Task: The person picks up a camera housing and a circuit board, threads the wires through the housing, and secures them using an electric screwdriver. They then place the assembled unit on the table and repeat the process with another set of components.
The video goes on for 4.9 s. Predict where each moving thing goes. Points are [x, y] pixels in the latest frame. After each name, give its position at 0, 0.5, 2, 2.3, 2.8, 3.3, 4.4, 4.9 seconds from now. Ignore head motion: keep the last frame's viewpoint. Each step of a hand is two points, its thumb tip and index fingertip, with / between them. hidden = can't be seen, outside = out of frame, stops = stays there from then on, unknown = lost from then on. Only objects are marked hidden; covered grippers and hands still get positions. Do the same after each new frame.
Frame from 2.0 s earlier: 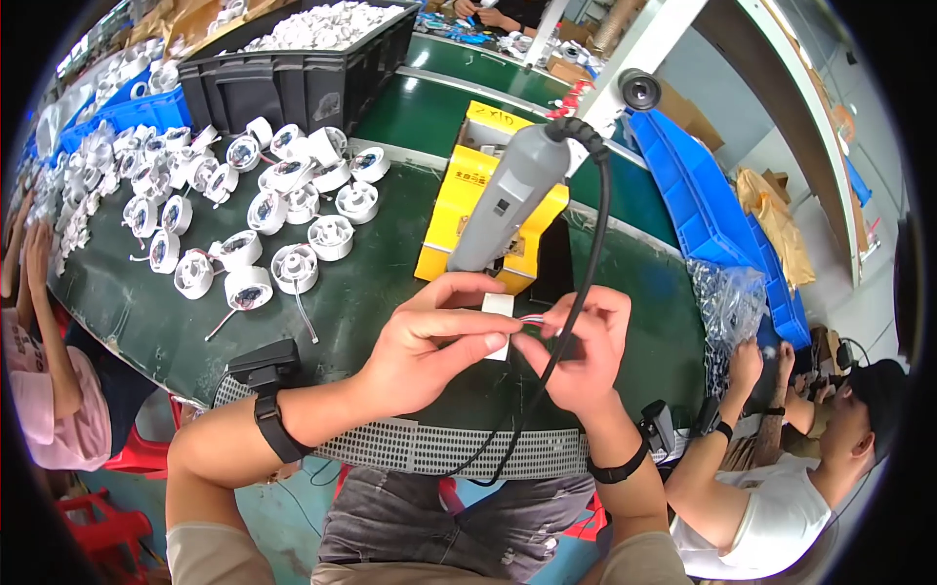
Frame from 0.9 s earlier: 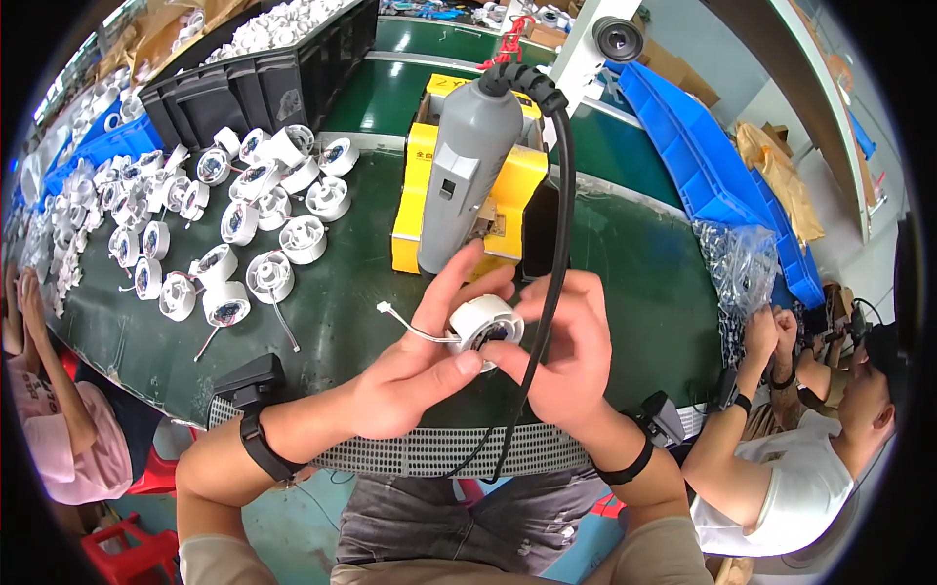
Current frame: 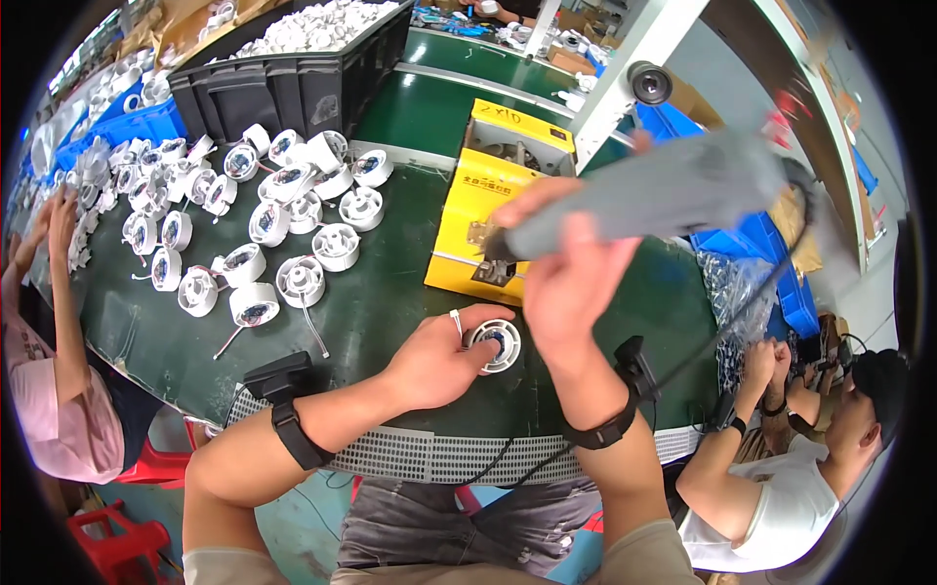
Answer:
gray electric screwdriver: [644, 195] [630, 168] [596, 252] [608, 262] [503, 212] stops
white camera housing with wired board: [493, 345] [480, 332] [473, 326] [474, 328] [380, 289] [284, 245] stops
white camera housing with wired board: hidden hidden [670, 302] [670, 302] [684, 289] [502, 347] [486, 351] [485, 353]
left hand: [495, 345]/[506, 317] [479, 330]/[486, 313] [476, 319]/[482, 310] [482, 317]/[488, 312] [335, 218]/[321, 184] [503, 361]/[518, 332] [485, 304]/[510, 321] [485, 300]/[514, 317]
right hand: [582, 207]/[618, 136] [585, 162]/[576, 142] [555, 262]/[541, 224] [562, 299]/[538, 234] [676, 276]/[710, 277] [490, 380]/[506, 322] [510, 363]/[518, 362] [511, 362]/[519, 357]

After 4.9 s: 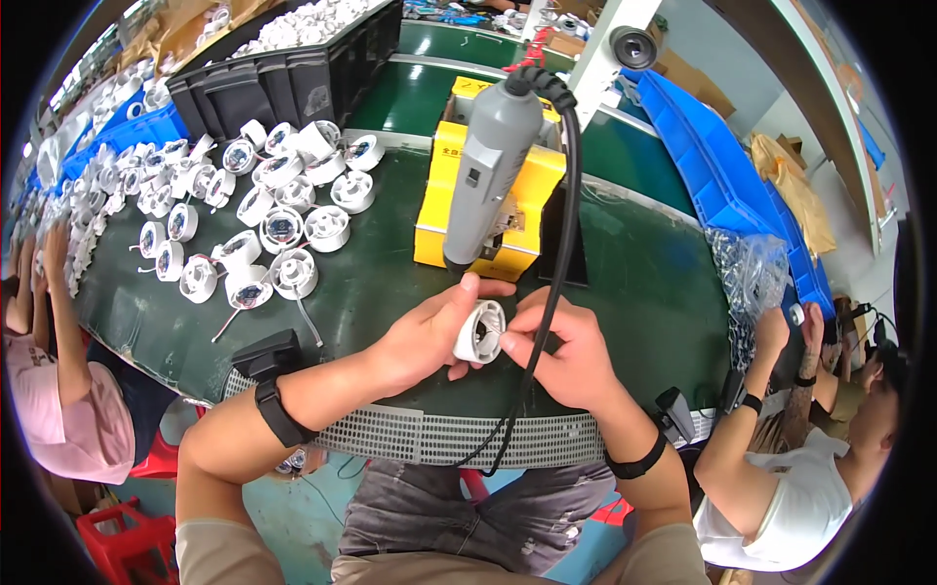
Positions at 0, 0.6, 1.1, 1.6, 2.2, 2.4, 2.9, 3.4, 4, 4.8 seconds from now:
gray electric screwdriver: [488, 173] [488, 173] [488, 173] [488, 173] [488, 173] [484, 163] [596, 126] [586, 129] [580, 201] [449, 154]
white camera housing with wired board: [480, 331] [478, 310] [495, 327] [502, 324] [487, 318] [476, 314] [475, 310] [468, 302] [467, 300] [304, 190]
left hand: [477, 273]/[512, 293] [471, 275]/[498, 274] [494, 317]/[516, 281] [498, 324]/[519, 279] [490, 316]/[505, 286] [482, 313]/[493, 289] [480, 305]/[486, 287] [472, 296]/[482, 281] [470, 291]/[483, 282] [315, 215]/[317, 185]
right hand: [508, 340]/[516, 334] [537, 318]/[542, 297] [515, 338]/[513, 313] [505, 330]/[523, 294] [510, 251]/[536, 200] [441, 226]/[481, 155] [563, 120]/[562, 99] [550, 128]/[549, 116] [546, 204]/[539, 175] [596, 230]/[619, 211]

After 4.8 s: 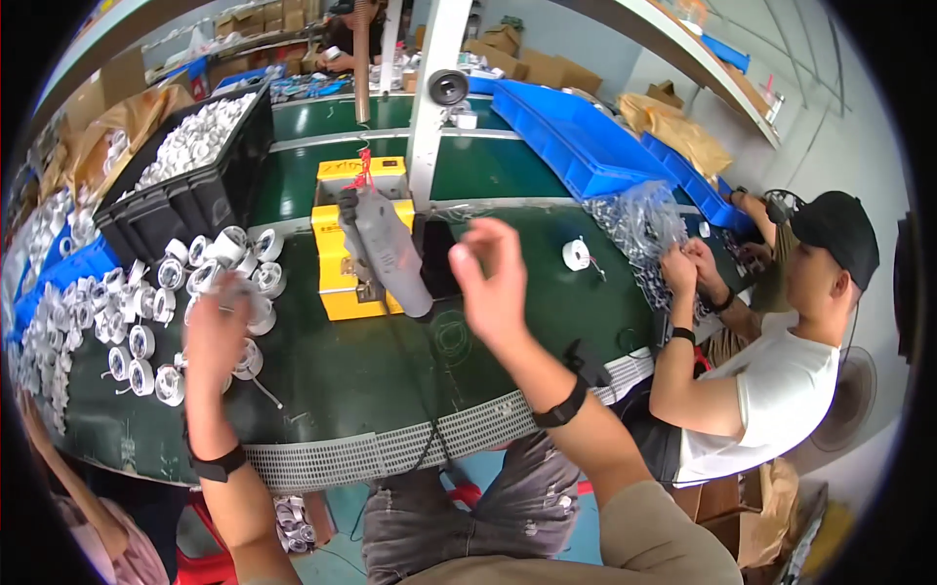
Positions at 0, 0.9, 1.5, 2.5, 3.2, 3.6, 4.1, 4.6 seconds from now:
white camera housing with wired board: [230, 290] [194, 307] [170, 319] stops
white camera housing with wired board: [575, 254] [364, 337] [383, 353] [378, 345] [382, 340] [387, 341] [398, 343] [398, 348]
left hand: [244, 308]/[239, 283] [367, 347]/[359, 314] [389, 342]/[387, 318] [358, 322]/[380, 315] [366, 327]/[386, 295] [374, 330]/[384, 286] [382, 333]/[389, 288] [395, 345]/[402, 317]
right hand: [457, 248]/[475, 225] [384, 362]/[372, 299] [405, 335]/[401, 339] [391, 367]/[406, 338] [400, 353]/[398, 333] [399, 351]/[402, 330] [399, 350]/[398, 311] [396, 293]/[408, 248]

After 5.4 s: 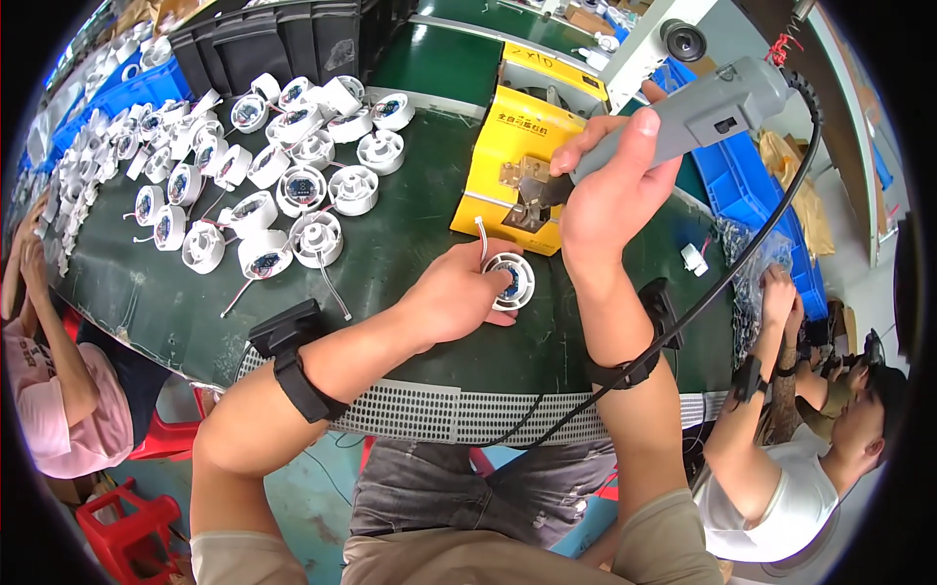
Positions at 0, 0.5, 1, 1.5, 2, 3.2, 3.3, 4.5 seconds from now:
gray electric screwdriver: [681, 124] [672, 123] [669, 111] [661, 189] [645, 192] [535, 137] stops
white camera housing with wired board: [507, 281] [506, 280] [503, 275] [495, 268] [494, 269] [310, 165] stops
white camera housing with wired board: [694, 259] [694, 259] [694, 259] [694, 259] [694, 259] [586, 310] [577, 311] [553, 295]
left hand: [511, 275]/[520, 259] [508, 275]/[519, 261] [505, 267]/[513, 255] [501, 260]/[511, 252] [496, 259]/[510, 255] [536, 353]/[550, 274] [524, 344]/[553, 270] [496, 241]/[528, 264]
right hand: [650, 113]/[640, 84] [641, 111]/[623, 87] [630, 104]/[619, 84] [625, 197]/[611, 153] [606, 202]/[590, 163] [550, 299]/[573, 270] [533, 325]/[564, 265] [560, 285]/[552, 283]

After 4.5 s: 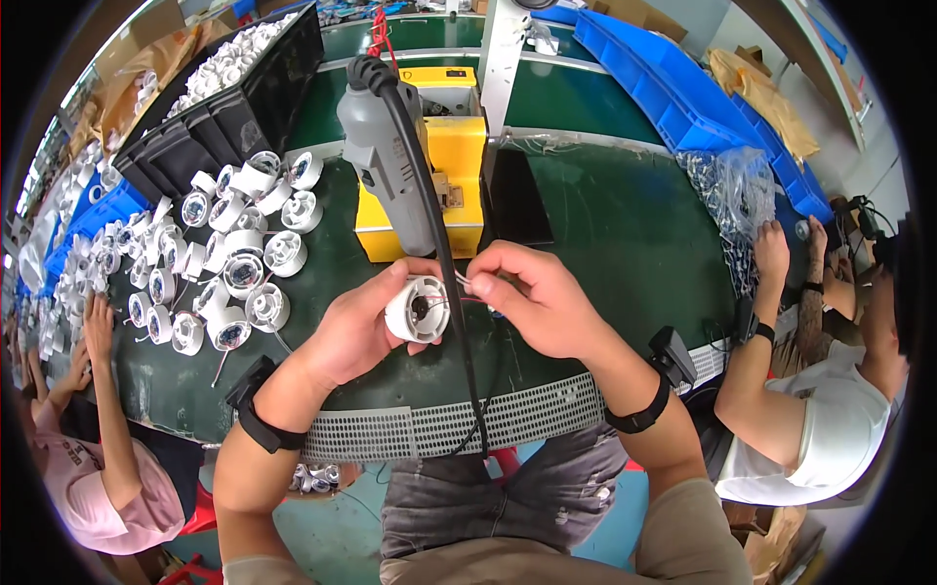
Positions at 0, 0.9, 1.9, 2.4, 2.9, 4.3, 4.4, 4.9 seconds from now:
gray electric screwdriver: [385, 164] [385, 164] [385, 164] [385, 164] [390, 155] [496, 159] [493, 155] [475, 164]
white camera housing with wired board: [417, 309] [435, 306] [432, 306] [437, 304] [428, 307] [415, 290] stops
left hand: [397, 264]/[446, 274] [408, 266]/[457, 262] [420, 286]/[445, 229] [460, 309]/[455, 247] [443, 295]/[456, 268] [430, 277]/[443, 266] stops
right hand: [477, 287]/[473, 286] [500, 292]/[495, 268] [458, 312]/[461, 283] [461, 303]/[460, 266] [392, 224]/[424, 143] [458, 170]/[458, 139] [454, 174]/[454, 142] [439, 187]/[440, 156]

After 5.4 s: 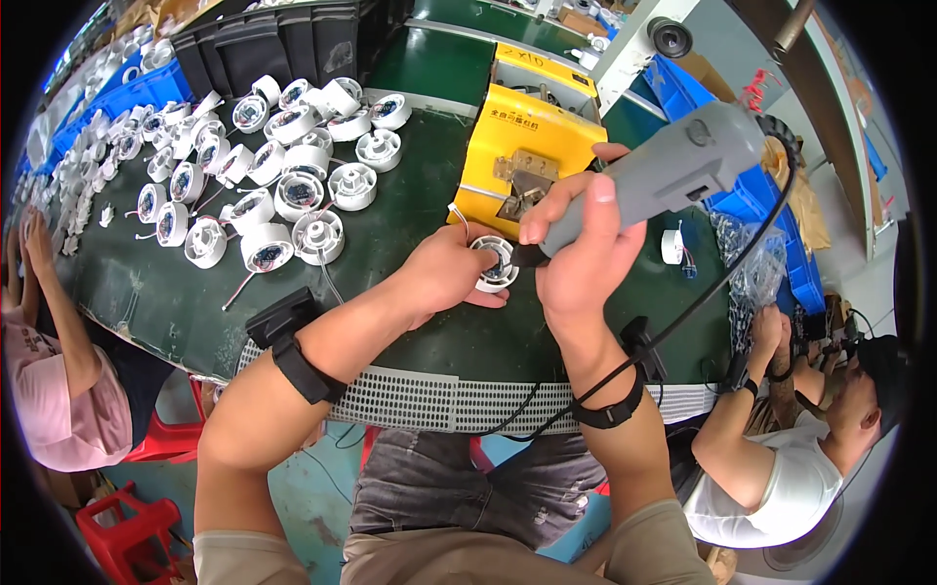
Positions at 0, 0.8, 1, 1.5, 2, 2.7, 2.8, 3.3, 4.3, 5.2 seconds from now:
gray electric screwdriver: [651, 175] [718, 134] [667, 116] [657, 117] [655, 130] [628, 159] [621, 158] [614, 178] [506, 136] [506, 136]
white camera housing with wired board: [490, 263] [494, 265] [492, 265] [493, 264] [491, 260] [492, 261] [489, 261] [467, 267] [315, 127] [315, 127]
white camera housing with wired board: [672, 246] [672, 246] [672, 246] [672, 246] [672, 246] [672, 246] [672, 246] [672, 246] [516, 272] [528, 285]
left hand: [496, 253]/[501, 249] [497, 257]/[507, 247] [496, 257]/[506, 247] [498, 256]/[506, 248] [496, 253]/[504, 246] [496, 254]/[503, 244] [493, 254]/[501, 244] [455, 260]/[466, 245] [524, 295]/[525, 257] [526, 282]/[544, 252]
right hand: [603, 171]/[594, 143] [687, 91]/[672, 79] [607, 89]/[601, 78] [603, 89]/[596, 86] [606, 110]/[597, 102] [563, 154]/[557, 144] [558, 155]/[552, 147] [574, 216]/[557, 158] [543, 278]/[540, 252] [535, 291]/[547, 277]

